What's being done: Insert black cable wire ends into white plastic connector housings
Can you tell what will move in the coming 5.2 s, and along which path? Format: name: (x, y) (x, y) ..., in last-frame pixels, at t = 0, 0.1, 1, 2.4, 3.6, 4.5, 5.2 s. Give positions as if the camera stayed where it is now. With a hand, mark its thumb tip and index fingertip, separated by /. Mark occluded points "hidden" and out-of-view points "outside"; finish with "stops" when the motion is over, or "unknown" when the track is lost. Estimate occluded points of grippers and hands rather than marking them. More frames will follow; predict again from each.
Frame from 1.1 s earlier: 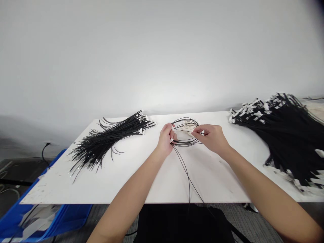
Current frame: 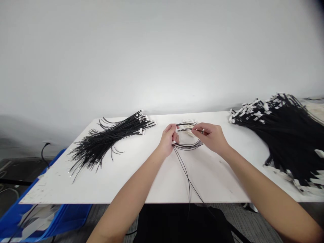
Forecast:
black multi-wire cable with white connectors: (188, 136) (188, 136) (189, 139) (190, 143) (189, 142) (185, 135) (184, 132)
left hand: (176, 124)/(178, 129) (176, 124)/(178, 129) (177, 125)/(179, 130) (179, 127)/(182, 132) (179, 126)/(180, 132) (172, 123)/(174, 128) (168, 123)/(170, 128)
right hand: (195, 131)/(194, 132) (195, 131)/(194, 132) (193, 133)/(191, 134) (191, 136)/(188, 138) (190, 137)/(187, 138) (192, 136)/(190, 133) (178, 157)/(180, 152)

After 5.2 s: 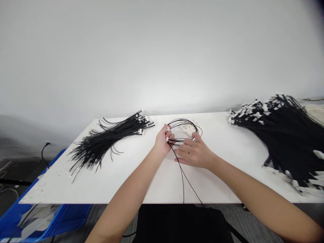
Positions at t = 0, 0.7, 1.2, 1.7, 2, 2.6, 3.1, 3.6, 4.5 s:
black multi-wire cable with white connectors: (183, 133) (183, 133) (183, 133) (180, 131) (178, 129) (181, 131) (183, 134) (184, 136) (185, 137)
left hand: (167, 123)/(169, 128) (167, 123)/(170, 128) (167, 123)/(169, 128) (163, 121)/(165, 126) (159, 120)/(163, 125) (162, 120)/(165, 125) (169, 122)/(172, 126) (171, 122)/(173, 127) (172, 123)/(173, 128)
right hand: (177, 157)/(179, 153) (181, 153)/(179, 152) (181, 167)/(183, 157) (185, 183)/(184, 169) (183, 174)/(186, 173) (222, 118)/(216, 121) (189, 136)/(188, 134) (192, 135)/(190, 136) (192, 135)/(189, 134)

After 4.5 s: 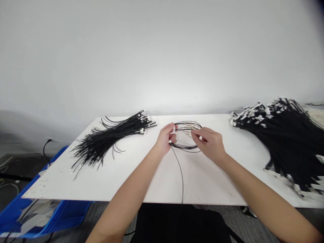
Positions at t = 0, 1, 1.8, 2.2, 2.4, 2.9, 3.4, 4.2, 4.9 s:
black multi-wire cable with white connectors: (187, 137) (188, 140) (188, 141) (188, 140) (188, 141) (188, 140) (188, 141) (188, 140) (191, 146)
left hand: (175, 123)/(175, 128) (174, 122)/(177, 129) (176, 123)/(179, 130) (174, 123)/(178, 129) (175, 123)/(178, 130) (174, 123)/(178, 130) (175, 124)/(178, 130) (175, 123)/(178, 129) (181, 127)/(184, 134)

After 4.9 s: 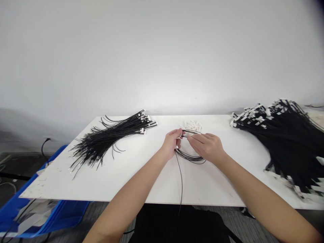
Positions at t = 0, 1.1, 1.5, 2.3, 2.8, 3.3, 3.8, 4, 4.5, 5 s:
black multi-wire cable with white connectors: (191, 146) (186, 136) (186, 137) (189, 139) (189, 141) (190, 142) (190, 142) (190, 142) (187, 134) (182, 130)
left hand: (182, 128)/(184, 134) (171, 124)/(173, 129) (174, 125)/(176, 129) (177, 125)/(179, 130) (177, 124)/(179, 131) (177, 125)/(180, 131) (177, 125)/(180, 131) (177, 125)/(180, 132) (170, 121)/(172, 126) (164, 120)/(166, 125)
right hand: (195, 139)/(191, 140) (181, 156)/(179, 160) (185, 146)/(183, 148) (237, 111)/(228, 114) (192, 136)/(193, 137) (192, 137)/(193, 138) (192, 138)/(191, 139) (193, 138)/(192, 140) (226, 118)/(226, 123) (244, 117)/(235, 119)

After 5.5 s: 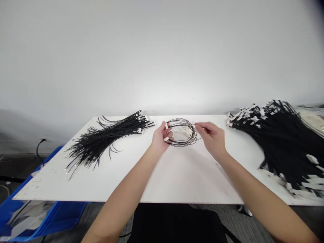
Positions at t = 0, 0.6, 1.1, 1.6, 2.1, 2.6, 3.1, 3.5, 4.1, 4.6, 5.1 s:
black multi-wire cable with white connectors: (182, 133) (185, 137) (186, 140) (187, 141) (187, 142) (188, 139) (199, 143) (202, 133) (203, 133) (315, 83) hidden
left hand: (166, 121)/(169, 126) (173, 123)/(176, 129) (176, 124)/(178, 131) (177, 126)/(179, 132) (176, 125)/(179, 132) (178, 125)/(180, 131) (188, 136)/(187, 134) (193, 150)/(192, 139) (195, 145)/(194, 149) (198, 153)/(197, 145) (198, 154)/(197, 146)
right hand: (198, 127)/(197, 125) (191, 136)/(188, 133) (190, 137)/(187, 135) (189, 137)/(186, 136) (189, 138)/(186, 137) (192, 131)/(195, 121) (210, 114)/(201, 121) (223, 118)/(217, 117) (218, 112)/(205, 119) (294, 97)/(279, 106) unknown

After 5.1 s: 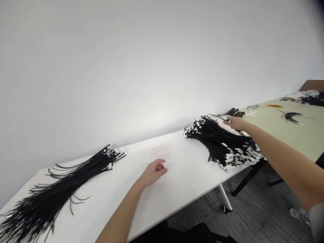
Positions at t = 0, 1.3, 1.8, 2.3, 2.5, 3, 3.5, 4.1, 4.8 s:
left hand: (166, 169)/(166, 163) (167, 170)/(166, 165) (167, 171)/(166, 166) (167, 171)/(166, 166) (167, 171)/(167, 166) (167, 171)/(166, 166) (155, 161)/(156, 158) (119, 168)/(118, 163) (110, 167)/(111, 157)

